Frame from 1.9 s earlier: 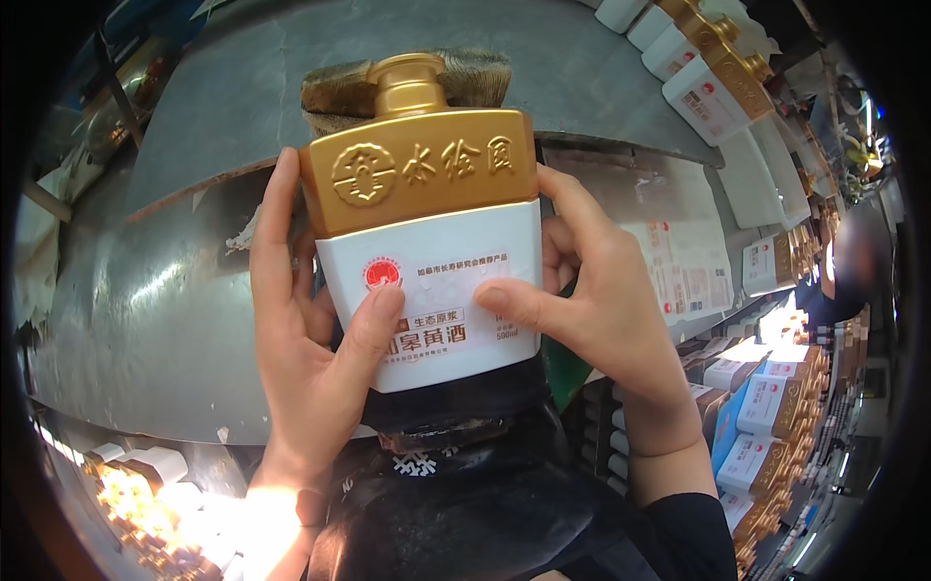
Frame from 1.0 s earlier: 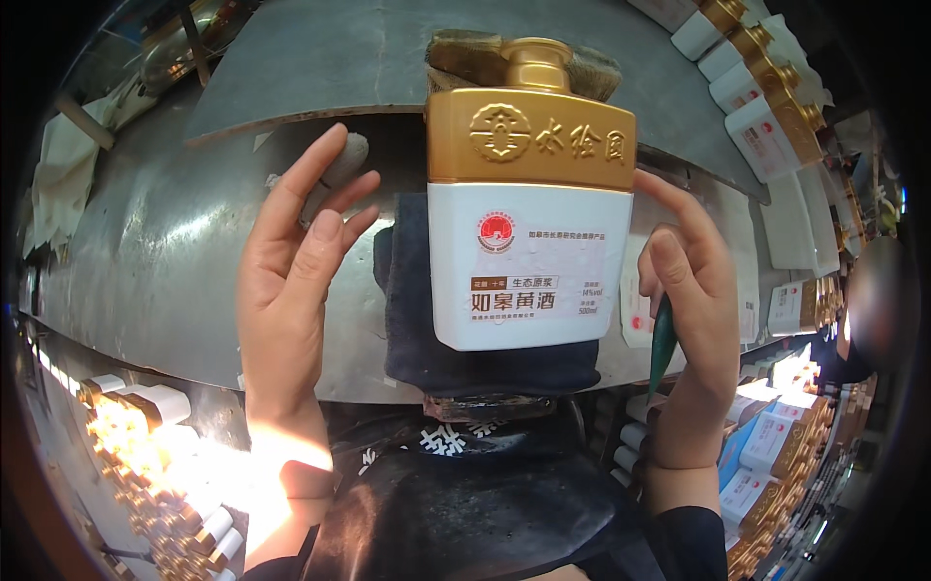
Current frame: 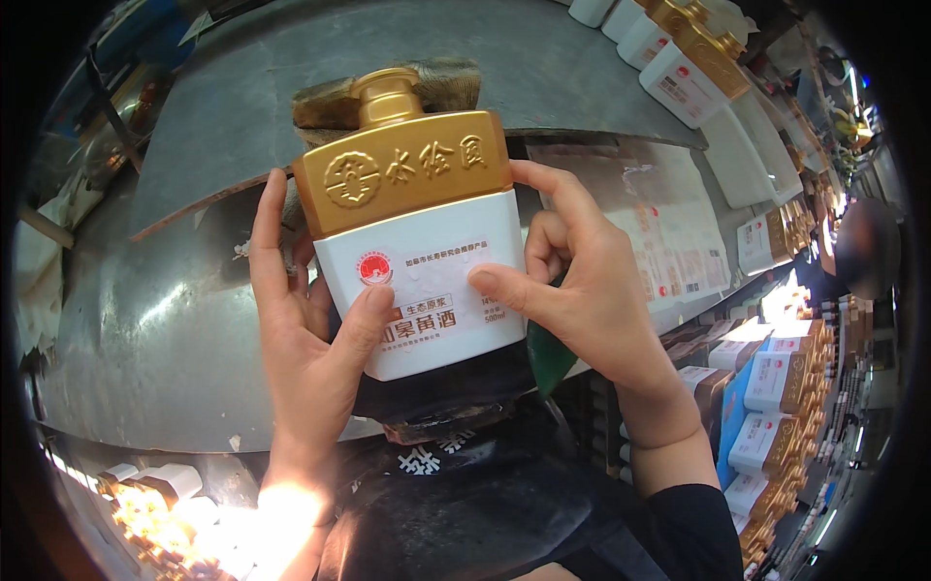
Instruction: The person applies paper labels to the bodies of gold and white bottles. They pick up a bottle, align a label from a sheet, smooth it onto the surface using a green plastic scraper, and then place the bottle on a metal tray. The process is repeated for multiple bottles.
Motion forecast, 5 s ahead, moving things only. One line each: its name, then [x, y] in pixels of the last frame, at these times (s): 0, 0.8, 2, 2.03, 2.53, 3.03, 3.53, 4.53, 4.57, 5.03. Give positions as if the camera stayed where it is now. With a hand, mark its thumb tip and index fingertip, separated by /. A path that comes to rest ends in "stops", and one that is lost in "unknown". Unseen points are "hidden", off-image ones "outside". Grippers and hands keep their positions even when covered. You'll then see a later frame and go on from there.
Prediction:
gold and white bottle: [416, 237] [414, 237] [420, 248] [420, 248] [420, 248] [420, 248] [360, 278] [440, 200] stops
green plastic scraper: [548, 353] [576, 337] [502, 225] [508, 267] [519, 333] [526, 390] [650, 207] [726, 329] [724, 331] [535, 221]
small neck label: hidden hidden hidden hidden hidden hidden [627, 161] [632, 246] [627, 240] [402, 135]
left hand: [394, 282]/[283, 179] [390, 309]/[285, 189] [262, 297]/[268, 230] [262, 298]/[269, 233] [253, 310]/[262, 250] [222, 308]/[235, 256] [195, 276]/[197, 237] [591, 229]/[585, 255] [574, 229]/[574, 253] [364, 159]/[348, 158]
right hand: [477, 278]/[513, 181] [502, 251]/[499, 195] [557, 295]/[525, 296] [556, 317]/[529, 322] [374, 309]/[343, 292] [559, 379]/[543, 358] [627, 171]/[619, 163] [661, 226]/[630, 242] [652, 223]/[622, 239] [442, 121]/[456, 129]

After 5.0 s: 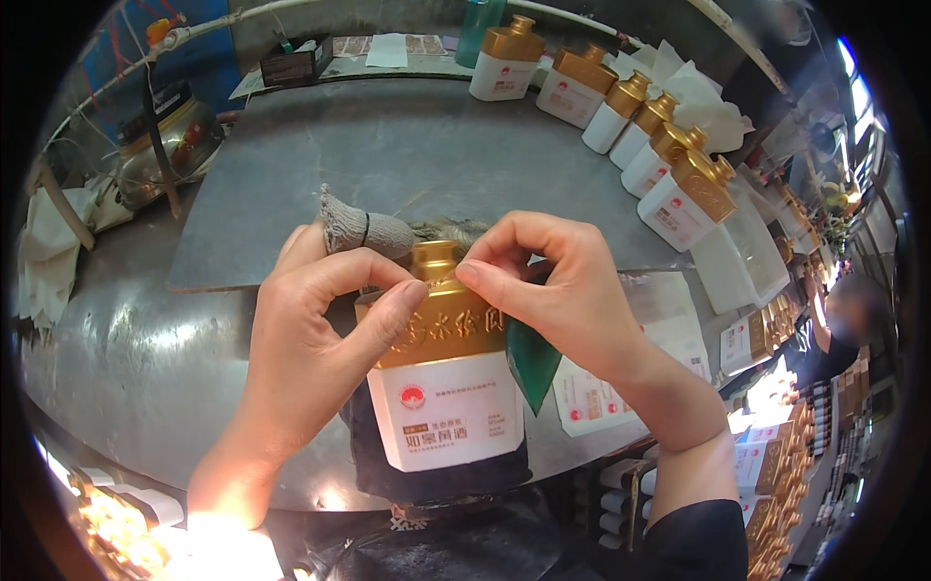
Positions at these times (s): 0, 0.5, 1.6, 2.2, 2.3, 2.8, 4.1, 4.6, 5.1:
green plastic scraper: [532, 359] [529, 346] [547, 341] [617, 358] [605, 358] [567, 322] hidden hidden hidden
left hand: [412, 300]/[396, 293] [434, 293]/[415, 251] [420, 291]/[416, 253] [406, 293]/[398, 251] [474, 314]/[448, 259] [374, 281]/[376, 267] [190, 446]/[185, 421] outside/[229, 579] outside
right hand: [471, 274]/[481, 279] [469, 276]/[479, 277] [471, 272]/[484, 274] [565, 288]/[574, 291] [558, 284]/[567, 288] [497, 235]/[482, 227] [594, 59]/[595, 57] unknown

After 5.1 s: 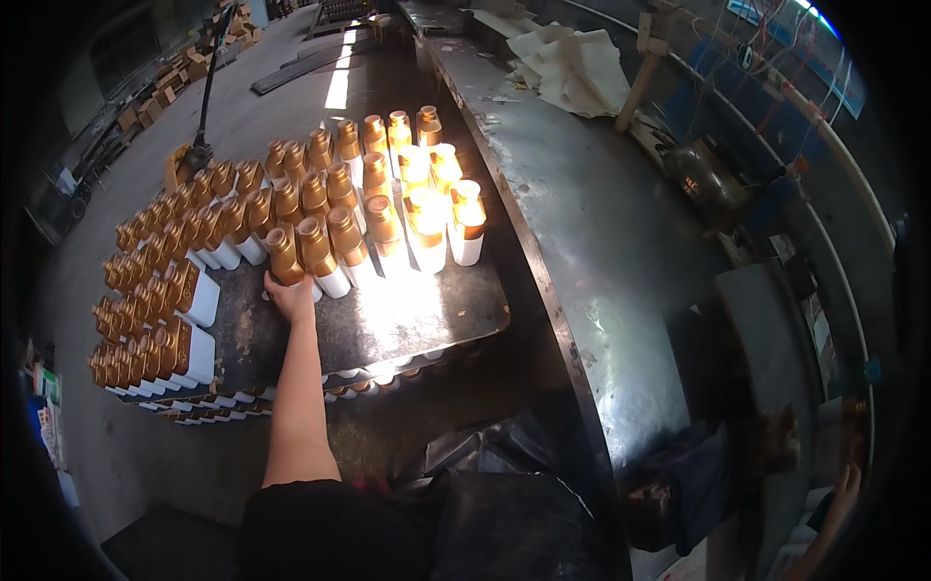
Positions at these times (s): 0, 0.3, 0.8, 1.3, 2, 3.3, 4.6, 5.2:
gold and white bottle: [289, 266] [288, 284] [569, 384] [748, 471] [709, 428] [695, 412] [670, 408] [753, 466]
green plastic scraper: hidden hidden [744, 558] [707, 558] outside outside outside outside
left hand: [310, 271]/[273, 267] [303, 296]/[284, 292] [536, 378]/[551, 339] [754, 436]/[742, 429] [736, 371]/[733, 364] [722, 360]/[727, 343] [705, 334]/[702, 320] [683, 497]/[719, 500]

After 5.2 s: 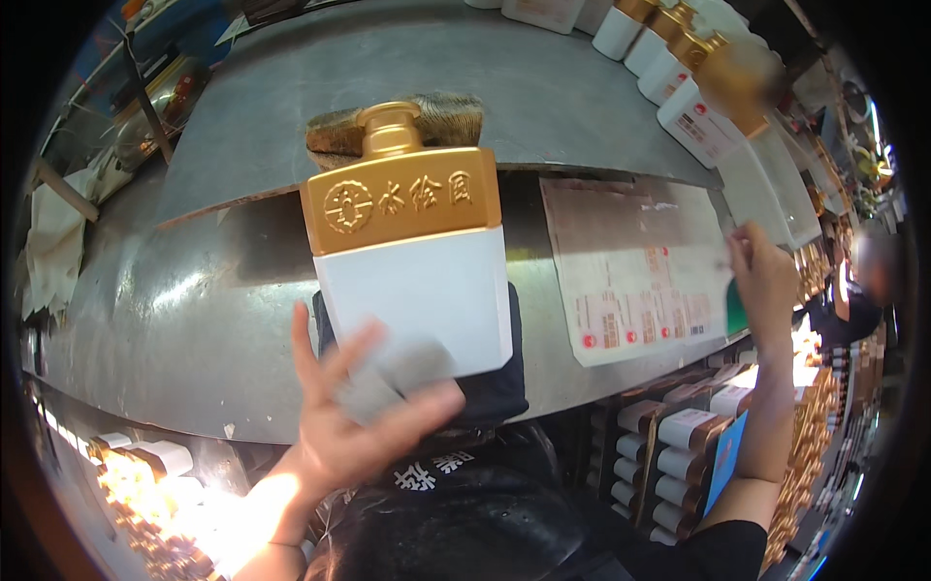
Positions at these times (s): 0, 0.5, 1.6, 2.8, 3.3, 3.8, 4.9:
green plastic scraper: [736, 308] [522, 398] [531, 358] [527, 364] [604, 278] [338, 333] [383, 326]
back label with barcode: [726, 254] [395, 309] [395, 303] [393, 307] [396, 313] [376, 289] [376, 289]
left hand: [416, 403]/[440, 370] [394, 357]/[377, 273] [366, 284]/[299, 196] [409, 354]/[309, 210] [403, 359]/[316, 223] [282, 339]/[277, 272] [279, 318]/[278, 266]
right hand: [737, 242]/[742, 238] [466, 274]/[481, 272] [466, 287]/[505, 173] [454, 298]/[509, 168] [570, 169]/[544, 161] [381, 342]/[353, 333] [442, 411]/[417, 403]

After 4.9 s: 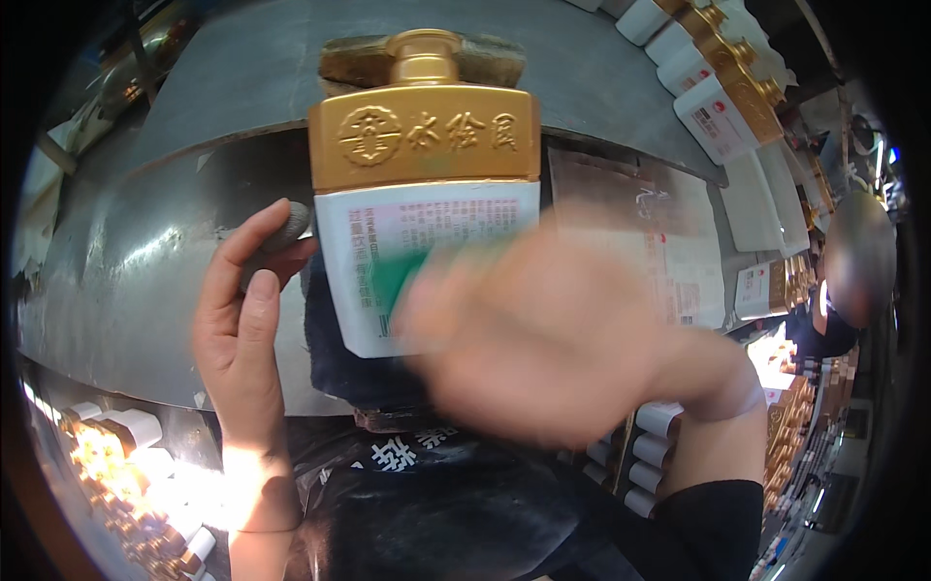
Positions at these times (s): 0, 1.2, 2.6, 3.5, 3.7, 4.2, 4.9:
gold and white bottle: [426, 211] [426, 211] [377, 231] [400, 222] [400, 222] [431, 202] [429, 209]
green plastic scraper: [404, 283] [662, 352] [692, 243] [731, 266] [717, 306] [541, 375] [552, 353]
front label with red logo: hidden [661, 259] [665, 213] [706, 249] [719, 262] [443, 266] [436, 267]
left hand: [274, 270]/[275, 209] [208, 243]/[199, 195] [250, 189]/[221, 158] [439, 381]/[486, 364] [407, 362]/[422, 290] [420, 305]/[318, 151] [409, 276]/[312, 122]
right hand: [467, 385]/[442, 375] [664, 297]/[656, 270] [680, 210]/[708, 201] [746, 235]/[752, 239] [730, 254]/[736, 255] [497, 256]/[504, 253] [483, 281]/[537, 152]

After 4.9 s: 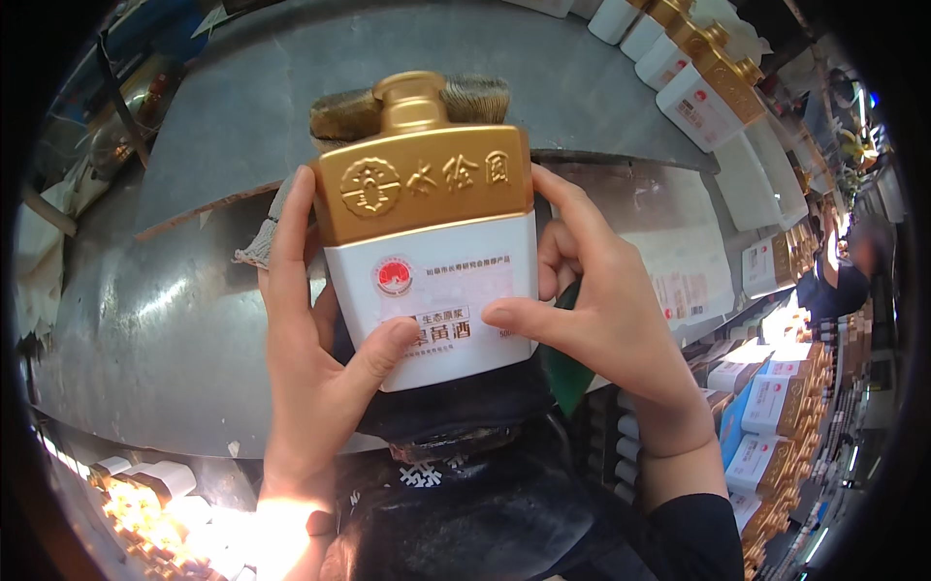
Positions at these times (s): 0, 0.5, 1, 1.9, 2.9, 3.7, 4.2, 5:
green plastic scraper: [567, 370] [560, 363] [562, 366] [568, 363] [584, 338] [541, 380] [627, 332] [562, 367]
left hand: [420, 319]/[302, 178] [428, 300]/[303, 160] [395, 307]/[296, 176] [428, 353]/[310, 184] [415, 331]/[299, 179] [410, 327]/[301, 185] [403, 351]/[293, 196] [421, 304]/[306, 176]
right hand: [492, 311]/[527, 174] [493, 300]/[527, 172] [493, 310]/[521, 179] [501, 304]/[523, 178] [612, 304]/[602, 284] [566, 359]/[593, 351] [655, 285]/[654, 293] [493, 301]/[561, 286]

